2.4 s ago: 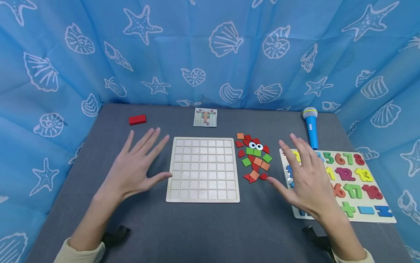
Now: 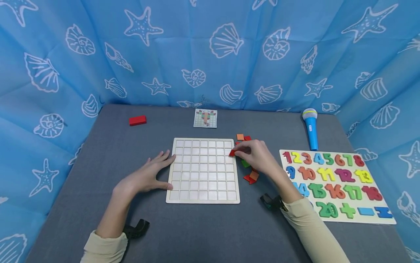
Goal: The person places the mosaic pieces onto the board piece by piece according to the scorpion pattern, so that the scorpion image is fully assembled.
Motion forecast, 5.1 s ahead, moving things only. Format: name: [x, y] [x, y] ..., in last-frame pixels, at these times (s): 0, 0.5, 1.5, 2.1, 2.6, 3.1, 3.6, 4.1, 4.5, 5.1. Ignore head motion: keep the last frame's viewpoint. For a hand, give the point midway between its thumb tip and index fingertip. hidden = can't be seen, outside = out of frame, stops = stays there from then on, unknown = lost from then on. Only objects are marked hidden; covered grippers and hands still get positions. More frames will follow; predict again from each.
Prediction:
green square tile: [245, 164] [245, 164] [245, 164] [245, 164] [247, 165] [241, 160] [224, 151] [221, 151] stops
right hand: [238, 152] [233, 150] [249, 162] [249, 165] [249, 166] [244, 161] [229, 152] [224, 152] [227, 152] [257, 140]

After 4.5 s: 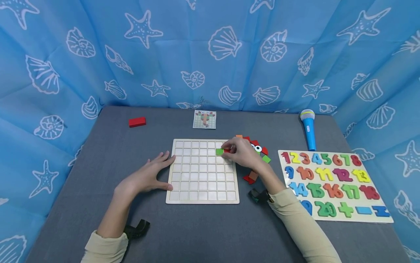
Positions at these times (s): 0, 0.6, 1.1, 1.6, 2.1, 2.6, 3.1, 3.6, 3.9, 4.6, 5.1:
red quarter-circle tile: [255, 142] [255, 142] [255, 142] [253, 139] [233, 142] [220, 144] stops
right hand: [227, 152] [255, 141] [259, 142] [258, 138] [239, 143] [224, 145] [223, 145] [231, 143] [245, 141] [263, 149] [258, 145]

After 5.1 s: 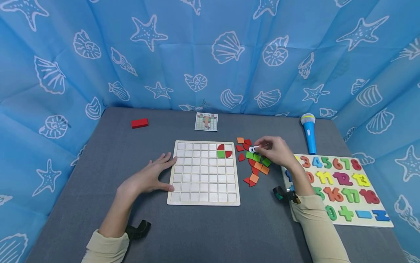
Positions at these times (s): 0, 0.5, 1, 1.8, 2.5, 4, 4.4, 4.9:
round white eye tile: [256, 148] [233, 148] [216, 146] [212, 147] stops
red quarter-circle tile: [247, 142] [247, 142] [247, 142] [247, 142] hidden [247, 141] [237, 146] [221, 169]
right hand: [259, 148] [237, 147] [221, 143] [216, 146] [243, 141] [252, 140] [240, 144] [227, 153]

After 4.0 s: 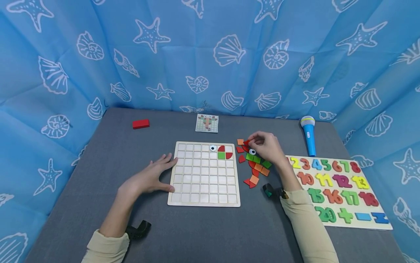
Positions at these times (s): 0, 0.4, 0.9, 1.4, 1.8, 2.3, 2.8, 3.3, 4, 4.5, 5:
red quarter-circle tile: [247, 142] [238, 147] [221, 170] [221, 168] [220, 154] [215, 151] [213, 153] stops
right hand: [253, 142] [241, 145] [227, 154] [223, 170] [222, 159] [216, 153] [216, 150] [215, 154] [233, 144] [243, 142] [238, 139]

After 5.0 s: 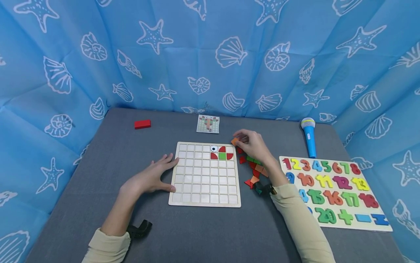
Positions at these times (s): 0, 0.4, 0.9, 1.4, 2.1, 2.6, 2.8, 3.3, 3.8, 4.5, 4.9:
orange square tile: [235, 141] [216, 150] [206, 155] stops
red quarter-circle tile: [247, 149] [247, 149] [247, 149] [247, 149] [247, 148] [247, 148] [247, 148] [232, 146] [208, 153] [199, 155] [198, 155]
right hand: [238, 140] [221, 150] [211, 156] [209, 157] [236, 150] [250, 149] [250, 148] [234, 146] [212, 152] [202, 156] [202, 156]

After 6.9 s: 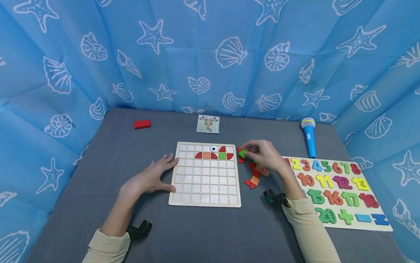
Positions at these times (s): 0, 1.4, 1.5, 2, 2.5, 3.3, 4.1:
green square tile: [243, 153] [190, 154] stops
red quarter-circle tile: [241, 151] [241, 151] [241, 151] [241, 151] [240, 149] [240, 145] [199, 146]
right hand: [248, 152] [194, 155] [194, 155] [204, 155] [238, 150] [243, 146] [203, 145]

